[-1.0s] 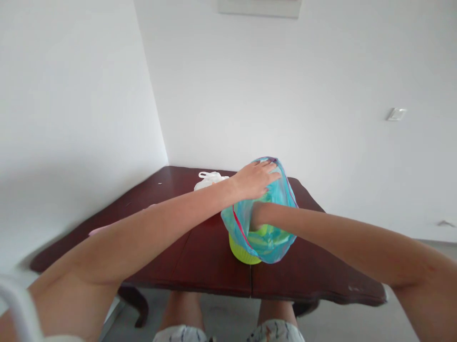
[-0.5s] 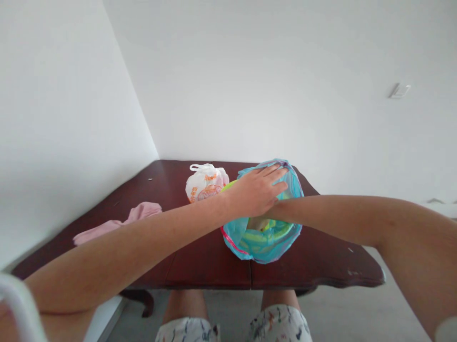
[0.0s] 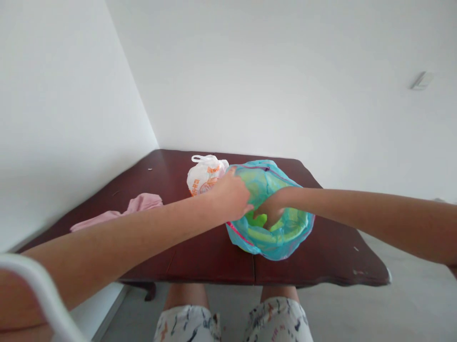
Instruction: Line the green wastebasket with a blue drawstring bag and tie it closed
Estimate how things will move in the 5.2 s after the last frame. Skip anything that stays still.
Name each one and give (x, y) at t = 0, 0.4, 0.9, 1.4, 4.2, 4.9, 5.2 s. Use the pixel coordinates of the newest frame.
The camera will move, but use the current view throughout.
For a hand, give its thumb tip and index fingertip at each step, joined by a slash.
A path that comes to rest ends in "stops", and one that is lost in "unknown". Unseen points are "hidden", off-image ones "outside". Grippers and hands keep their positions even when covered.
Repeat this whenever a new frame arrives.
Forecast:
blue drawstring bag: (268, 211) (264, 209) (268, 206) (267, 208) (286, 231) stops
white plastic bag with orange print: (206, 176) (206, 176) (206, 176) (206, 176) (210, 183) (292, 199) (290, 205)
left hand: (253, 211)/(235, 204) (245, 176)/(240, 175) (249, 176)/(250, 173) (249, 176)/(250, 173) (211, 177)/(206, 172) (278, 198)/(273, 181) unknown
right hand: (252, 218)/(252, 209) (274, 202)/(266, 203) (278, 191)/(273, 184) (283, 186)/(279, 184) (294, 236)/(294, 224) (289, 235)/(288, 229) (288, 236)/(286, 232)

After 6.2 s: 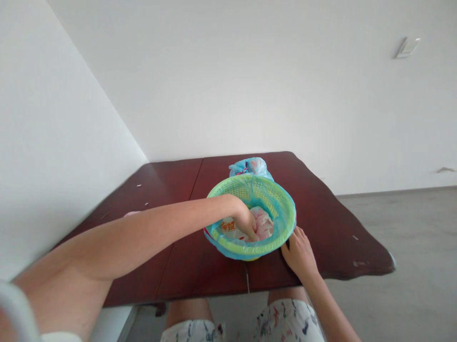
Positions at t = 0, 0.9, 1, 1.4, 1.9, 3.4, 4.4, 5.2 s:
blue drawstring bag: (251, 219) (248, 220) (249, 220) (250, 222) (250, 227) (250, 224) (250, 214) (242, 210)
white plastic bag with orange print: (250, 224) (240, 221) stops
left hand: (257, 249)/(250, 239) (204, 229)/(213, 232) (204, 232)/(214, 229) (202, 242)/(208, 236) (210, 262)/(210, 263) (201, 218)/(205, 202) (209, 187)/(214, 184) (195, 172)/(208, 186)
right hand: (284, 237)/(280, 234) (289, 221)/(288, 231) (292, 223)/(288, 227) (301, 223)/(302, 233) (308, 237)/(303, 234) (288, 222)/(291, 200) (285, 195)/(289, 191) (273, 189)/(280, 185)

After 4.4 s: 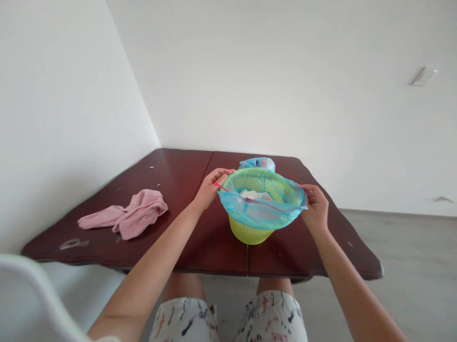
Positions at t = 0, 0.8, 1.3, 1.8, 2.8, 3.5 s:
blue drawstring bag: (261, 203) (254, 199) (251, 192) (245, 193) (233, 198) (232, 198)
left hand: (228, 174)/(231, 173) (216, 160)/(223, 174) (229, 168)/(229, 166) (219, 172)/(220, 169) (226, 158)/(221, 164) (218, 164)/(212, 170)
right hand: (295, 191)/(299, 189) (285, 185)/(291, 182) (287, 176)/(290, 177) (273, 178)/(276, 180) (251, 156)/(255, 156) (258, 163)/(265, 143)

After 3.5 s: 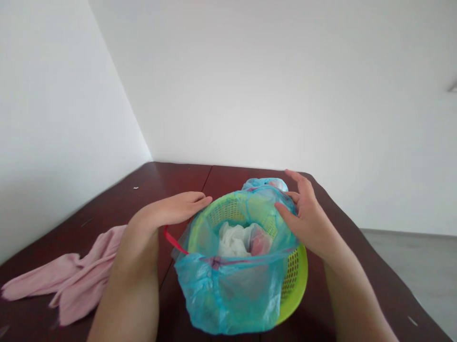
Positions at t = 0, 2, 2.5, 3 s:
blue drawstring bag: (236, 266) (236, 252) (234, 251) (262, 249)
right hand: (275, 203)/(285, 173) (320, 213)/(310, 208) (310, 208)/(303, 200) (374, 190)/(410, 198)

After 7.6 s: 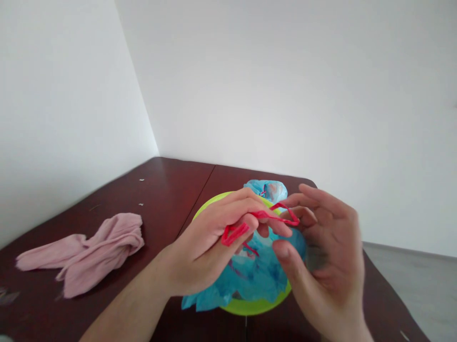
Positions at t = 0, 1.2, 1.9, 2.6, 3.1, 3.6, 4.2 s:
blue drawstring bag: (246, 274) (222, 264) (227, 275) (267, 277) (269, 279) (250, 250) (254, 248)
left hand: (263, 221)/(292, 236) (232, 180)/(253, 204) (240, 190)/(268, 217) (270, 313)/(273, 260) unknown
right hand: (275, 239)/(304, 192) (260, 260)/(246, 267) (250, 251)/(243, 250) (277, 238)/(268, 255) (283, 219)/(279, 238) (363, 186)/(350, 226) (355, 187)/(325, 193)

